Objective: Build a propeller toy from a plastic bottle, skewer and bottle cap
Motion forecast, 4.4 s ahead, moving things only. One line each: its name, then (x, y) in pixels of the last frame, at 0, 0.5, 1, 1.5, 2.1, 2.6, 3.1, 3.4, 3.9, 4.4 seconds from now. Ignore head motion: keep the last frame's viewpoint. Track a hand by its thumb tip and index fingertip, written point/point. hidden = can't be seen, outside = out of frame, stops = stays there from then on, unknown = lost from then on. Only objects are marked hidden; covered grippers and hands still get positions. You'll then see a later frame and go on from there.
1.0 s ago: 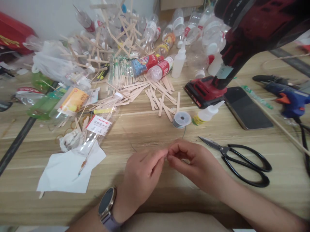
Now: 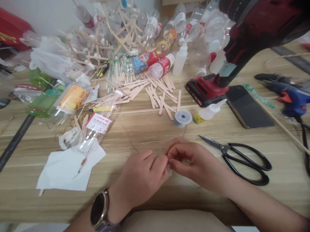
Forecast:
white plastic ring: (169, 168) (167, 166) (166, 164) (165, 162) (167, 165) (165, 169) (165, 156) (169, 160) (160, 167) (167, 164)
thin gray string: (168, 160) (162, 159) (164, 157) (163, 157) (163, 159) (162, 159) (169, 153) (165, 154) (167, 158) (170, 158)
left hand: (163, 161)/(161, 169) (156, 163)/(155, 170) (156, 156)/(158, 162) (155, 157)/(157, 163) (157, 161)/(157, 169) (160, 160)/(159, 166) (157, 152)/(154, 161) (162, 151)/(159, 159) (155, 150)/(150, 159) (159, 148)/(154, 158)
right hand: (170, 162)/(171, 168) (169, 156)/(165, 164) (169, 155)/(169, 165) (168, 156)/(166, 162) (167, 155)/(165, 161) (167, 158)/(164, 161) (178, 152)/(174, 158) (176, 158)/(176, 163) (171, 157)/(173, 162) (171, 160)/(174, 163)

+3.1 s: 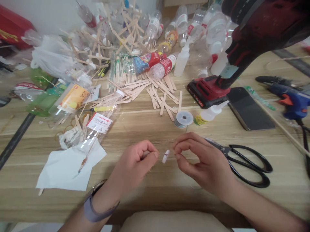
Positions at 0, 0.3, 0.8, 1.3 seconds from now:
white plastic ring: (166, 157) (170, 160) (162, 168) (168, 165)
right hand: (179, 153)/(175, 159) (177, 158)/(177, 164) (172, 157)/(174, 163) (172, 161)/(175, 164)

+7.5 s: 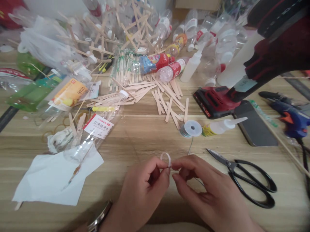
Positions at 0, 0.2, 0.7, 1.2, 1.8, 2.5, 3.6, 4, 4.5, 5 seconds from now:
white plastic ring: (166, 160) (166, 161) (169, 163) (165, 161) (167, 162) (168, 161) (169, 163) (171, 166) (178, 164) (169, 164)
left hand: (165, 170)/(169, 178) (165, 170)/(170, 178) (163, 171)/(168, 179) (161, 169)/(164, 178) (161, 172)/(165, 178) (160, 172)/(164, 181) (163, 172)/(164, 182) (164, 166)/(168, 174) (170, 168)/(167, 178) (163, 164)/(163, 176)
right hand: (179, 173)/(171, 172) (178, 172)/(172, 177) (179, 169)/(176, 180) (171, 169)/(171, 179) (169, 172)/(168, 172) (170, 171)/(167, 174) (178, 170)/(175, 177) (180, 165)/(180, 172) (185, 177)/(184, 184) (178, 180)/(176, 184)

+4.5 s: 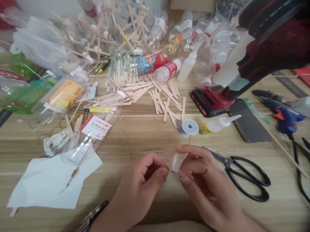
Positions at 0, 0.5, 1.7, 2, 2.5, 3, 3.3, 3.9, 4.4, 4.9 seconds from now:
white plastic ring: (176, 163) (167, 163) (161, 160) (163, 163) (166, 169) (167, 166) (169, 166) (167, 167) stops
thin gray string: (172, 171) (167, 169) (168, 166) (168, 168) (167, 169) (167, 173) (168, 176) (161, 176) (168, 173) (170, 175)
left hand: (169, 167)/(166, 177) (161, 163)/(161, 175) (161, 168)/(167, 169) (160, 169)/(166, 172) (162, 170)/(167, 177) (161, 176)/(164, 181) (162, 175)/(166, 181) (160, 183)/(159, 190) (159, 173)/(162, 183) (162, 174)/(166, 182)
right hand: (183, 175)/(182, 182) (176, 178)/(174, 182) (168, 164)/(170, 171) (168, 170)/(173, 172) (168, 168)/(166, 167) (174, 180)/(165, 179) (172, 178)/(170, 183) (174, 189)/(169, 195) (173, 174)/(174, 183) (175, 174)/(178, 183)

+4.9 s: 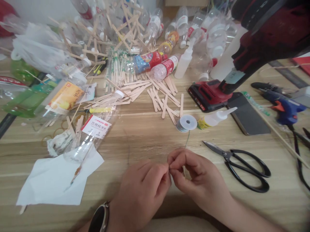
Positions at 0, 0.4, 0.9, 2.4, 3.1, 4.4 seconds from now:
white plastic ring: (165, 161) (165, 160) (165, 159) (165, 162) (168, 168) (167, 178)
thin gray string: (169, 169) (168, 169) (166, 164) (166, 166) (168, 163) (162, 169)
left hand: (161, 168)/(165, 176) (159, 168)/(165, 175) (167, 165)/(163, 168) (161, 159)/(162, 165) (163, 160)/(161, 164) (157, 152)/(154, 174)
right hand: (174, 168)/(176, 176) (172, 166)/(174, 175) (174, 163)/(170, 169) (176, 172)/(173, 178) (176, 163)/(177, 172) (166, 168)/(168, 176)

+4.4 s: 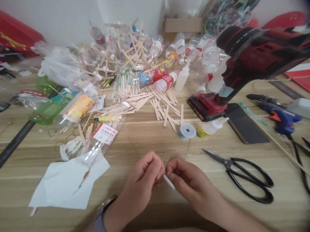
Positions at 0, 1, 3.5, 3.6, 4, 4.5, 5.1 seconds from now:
white plastic ring: (169, 182) (169, 181) (160, 190) (163, 187) (165, 177) (171, 162) (174, 179)
thin gray string: (165, 174) (166, 172) (163, 172) (164, 173) (166, 167) (153, 153) (177, 161)
clear bottle with red-and-white label, cap and skewer: (104, 137) (104, 137) (104, 137) (104, 137) (104, 137) (106, 133) (130, 164)
left hand: (160, 157)/(157, 177) (161, 158)/(159, 179) (159, 165)/(158, 178) (161, 164)/(157, 177) (163, 159)/(159, 170) (114, 137)/(106, 126) (133, 168)/(136, 142)

